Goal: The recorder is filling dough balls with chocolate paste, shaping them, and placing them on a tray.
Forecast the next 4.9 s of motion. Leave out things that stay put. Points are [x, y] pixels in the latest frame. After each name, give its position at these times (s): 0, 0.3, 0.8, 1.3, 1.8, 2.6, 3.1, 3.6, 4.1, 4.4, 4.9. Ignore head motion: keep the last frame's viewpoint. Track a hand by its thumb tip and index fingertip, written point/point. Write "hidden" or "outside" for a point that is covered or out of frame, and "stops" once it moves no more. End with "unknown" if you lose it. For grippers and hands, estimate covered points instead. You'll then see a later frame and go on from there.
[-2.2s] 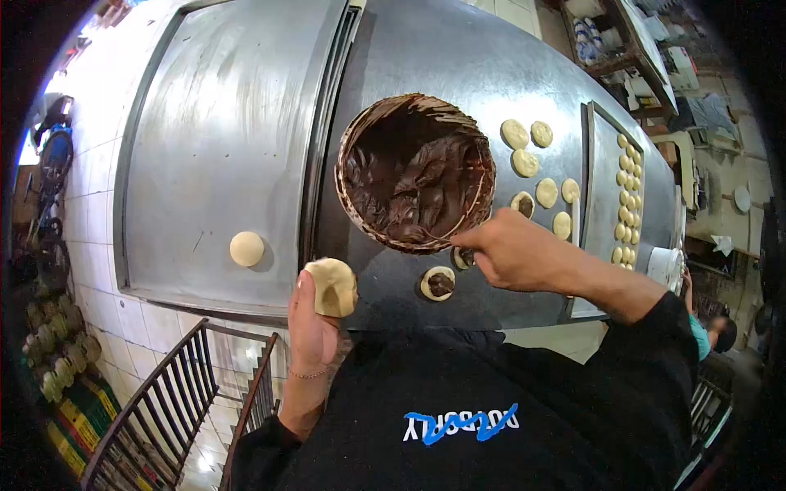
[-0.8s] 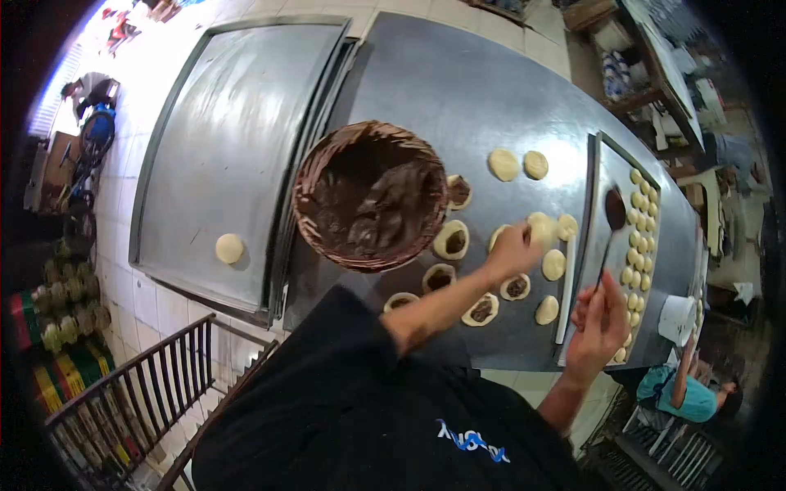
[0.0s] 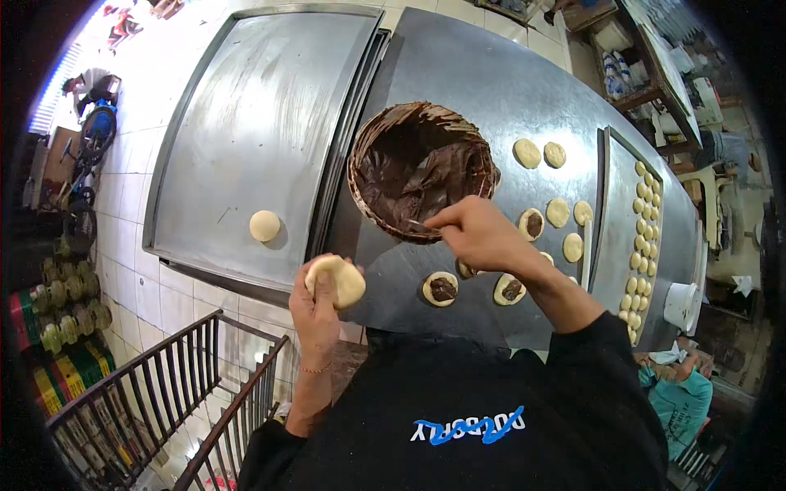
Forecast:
metal spoon: [420, 225] [444, 234] [619, 280] [627, 243] [623, 249] [618, 259] [611, 295] [451, 182] [429, 205] [413, 225] [615, 289]
flattened dough round: [336, 281] [398, 238] [531, 192] [523, 185] stops
flattened dough round: [527, 153] [527, 153] [527, 153] [564, 218] [362, 324] [510, 182] [505, 148] stops
flattened dough round: [554, 155] [554, 155] [554, 155] [554, 155] [554, 155] [554, 155] [533, 150] [421, 312] [316, 266] [320, 255] [514, 251]
left hand: [320, 269]/[334, 260] [355, 226]/[388, 217] [528, 161]/[523, 178] [570, 222]/[562, 200] [373, 316]/[373, 309] [495, 141]/[527, 161] [552, 164]/[537, 155] [428, 307]/[435, 300] [299, 260]/[313, 248] [292, 244]/[321, 228] [491, 220]/[533, 234]
right hand: [450, 232]/[433, 227] [478, 266]/[464, 249] [613, 311]/[617, 296] [615, 274]/[618, 261] [483, 216]/[482, 218] [614, 291]/[615, 276] [603, 320]/[609, 309] [495, 194]/[479, 187] [455, 208]/[438, 204] [467, 249]/[446, 235] [609, 323]/[614, 307]

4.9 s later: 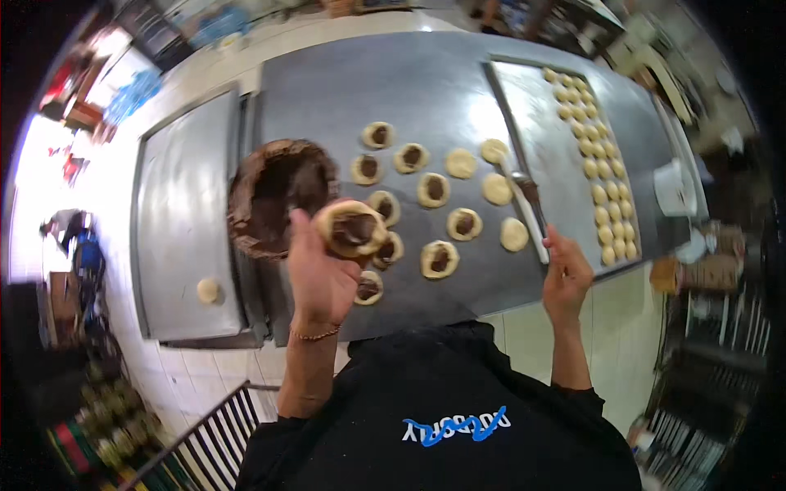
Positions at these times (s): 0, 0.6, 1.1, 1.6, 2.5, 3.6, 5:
metal spoon: [536, 209] [610, 271] [295, 191] [290, 221] [357, 204] [518, 97] hidden
flattened dough round: [351, 228] [494, 262] stops
flattened dough round: [461, 163] [458, 172] [308, 318] [255, 308] [374, 221] [448, 145] [448, 145]
flattened dough round: [494, 151] [494, 151] [494, 151] [494, 151] [494, 151] [369, 273] [250, 303]
left hand: [305, 214]/[363, 204] [476, 177]/[460, 173] [294, 310]/[316, 302] [230, 307]/[255, 294] [321, 201]/[371, 191] [368, 264]/[377, 249] [239, 298]/[255, 287]
right hand: [550, 250]/[543, 230] [599, 305]/[606, 288] [333, 193]/[324, 191] [318, 223]/[308, 222] [442, 232]/[419, 209] [509, 146]/[496, 137] [336, 170]/[343, 164]

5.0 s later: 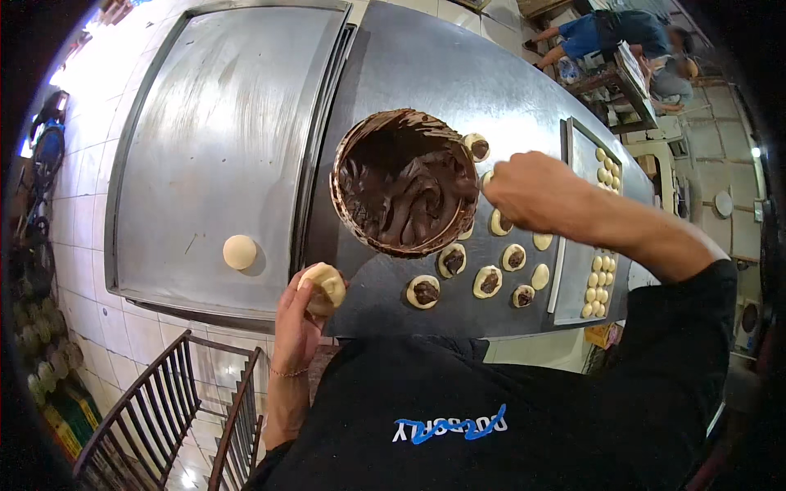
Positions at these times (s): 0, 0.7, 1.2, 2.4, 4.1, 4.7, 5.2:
metal spoon: hidden [432, 235] [518, 255] [597, 307] hidden [412, 237] [500, 261]
flattened dough round: [322, 288] [375, 255] [476, 253] [551, 213] stops
flattened dough round: [542, 241] [542, 241] [542, 241] [542, 267] [332, 290] [338, 282] [445, 239]
left hand: [306, 277]/[324, 266] [339, 245]/[371, 230] [422, 239]/[473, 218] [540, 275]/[531, 260] [310, 280]/[331, 269] [320, 270]/[335, 256] [388, 234]/[442, 207]
right hand: [509, 198]/[512, 194] [468, 266]/[452, 244] [552, 280]/[545, 266] [588, 325]/[593, 314] [486, 232]/[462, 230] [462, 265]/[436, 251] [529, 293]/[529, 276]

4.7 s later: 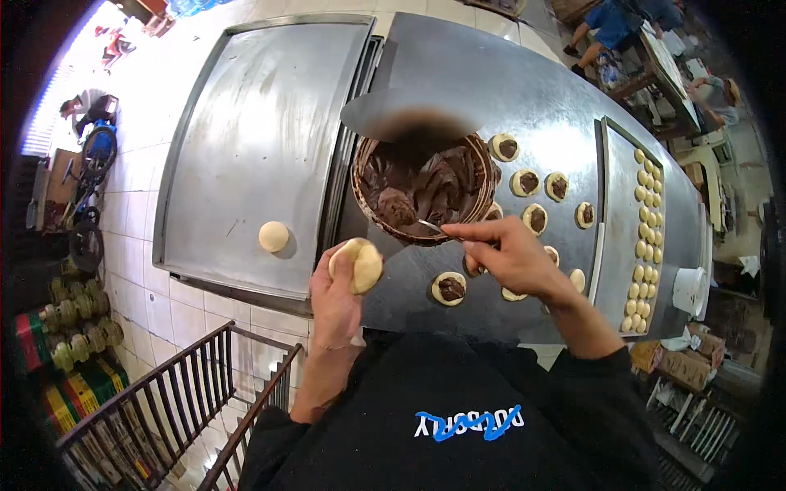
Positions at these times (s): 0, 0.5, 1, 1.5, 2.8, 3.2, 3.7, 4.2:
metal spoon: [424, 222] [514, 250] [626, 331] [650, 289] [422, 229] [417, 224] [443, 239] hidden
flattened dough round: [357, 265] [450, 221] [579, 248] [577, 238] stops
flattened dough round: [577, 281] [577, 281] [577, 281] [592, 318] [346, 255] [332, 248] [407, 234] [400, 264]
left hand: [340, 251]/[358, 241] [384, 207]/[441, 188] [594, 235]/[583, 247] [582, 326]/[581, 308] [332, 245]/[351, 243] [312, 238]/[334, 231] [329, 220]/[396, 202] [324, 256]/[388, 224]
right hand: [472, 251]/[448, 237] [549, 288]/[545, 266] [608, 355]/[618, 343] [631, 315]/[641, 300] [474, 232]/[451, 230] [457, 246]/[439, 236] [490, 271]/[473, 247] [441, 195]/[430, 192]

